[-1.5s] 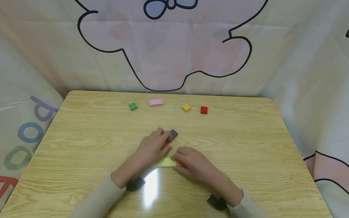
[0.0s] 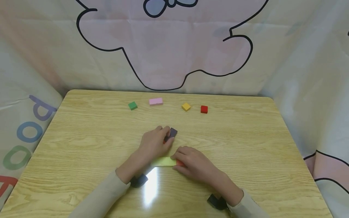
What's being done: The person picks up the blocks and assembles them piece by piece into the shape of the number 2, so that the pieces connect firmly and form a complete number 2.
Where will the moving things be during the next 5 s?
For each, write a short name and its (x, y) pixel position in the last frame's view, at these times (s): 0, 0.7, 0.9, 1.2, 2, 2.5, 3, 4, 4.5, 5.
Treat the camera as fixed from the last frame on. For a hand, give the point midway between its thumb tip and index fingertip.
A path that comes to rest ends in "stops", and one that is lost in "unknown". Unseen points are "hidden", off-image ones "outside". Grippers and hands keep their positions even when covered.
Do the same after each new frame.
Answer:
small red block: (204, 109) (204, 109) (204, 109) (204, 109) (204, 109) (204, 109) (204, 109) (201, 112) (188, 116) (178, 120)
right hand: (175, 165) (174, 163) (176, 157) (181, 145) (182, 111) (192, 102) (201, 106) (201, 113) (189, 116) (178, 122)

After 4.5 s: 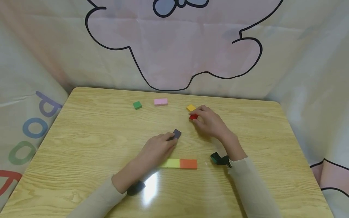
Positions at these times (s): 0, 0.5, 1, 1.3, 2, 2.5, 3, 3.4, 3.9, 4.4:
small red block: (194, 117) (183, 122) (180, 125) stops
right hand: (194, 118) (183, 124) (181, 127) (180, 129) (179, 129) (180, 127) (188, 115) (188, 115) (189, 113) (190, 110)

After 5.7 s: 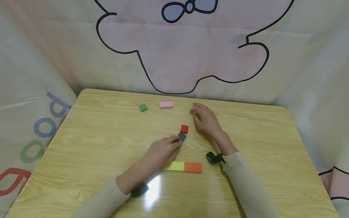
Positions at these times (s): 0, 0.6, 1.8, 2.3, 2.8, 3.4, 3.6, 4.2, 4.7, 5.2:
small yellow block: (195, 113) (195, 113) (186, 119) (184, 121) stops
right hand: (195, 113) (196, 113) (187, 119) (186, 120) (186, 121) (187, 121) (187, 120) (185, 120) stops

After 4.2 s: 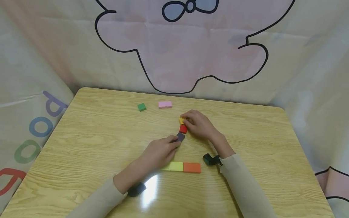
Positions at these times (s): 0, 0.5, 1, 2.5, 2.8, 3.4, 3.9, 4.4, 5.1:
left hand: (182, 147) (183, 148) (182, 148) (182, 147) (182, 147) (182, 147) (182, 147) (177, 141) (171, 112)
right hand: (184, 120) (184, 120) (185, 122) (182, 128) stops

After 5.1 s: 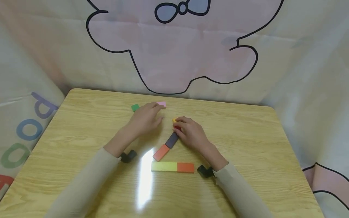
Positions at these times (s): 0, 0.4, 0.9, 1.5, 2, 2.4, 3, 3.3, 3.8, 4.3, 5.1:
pink rectangular block: (161, 104) (162, 104) (162, 105) (162, 104) (163, 106) (163, 106) (163, 106) (163, 106) (164, 107) (164, 108) (166, 112)

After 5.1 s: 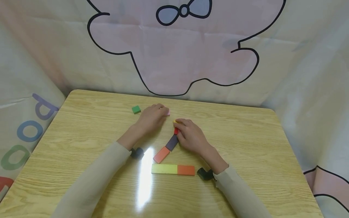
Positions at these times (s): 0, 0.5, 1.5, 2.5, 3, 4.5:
pink rectangular block: (167, 113) (166, 114) (169, 117) stops

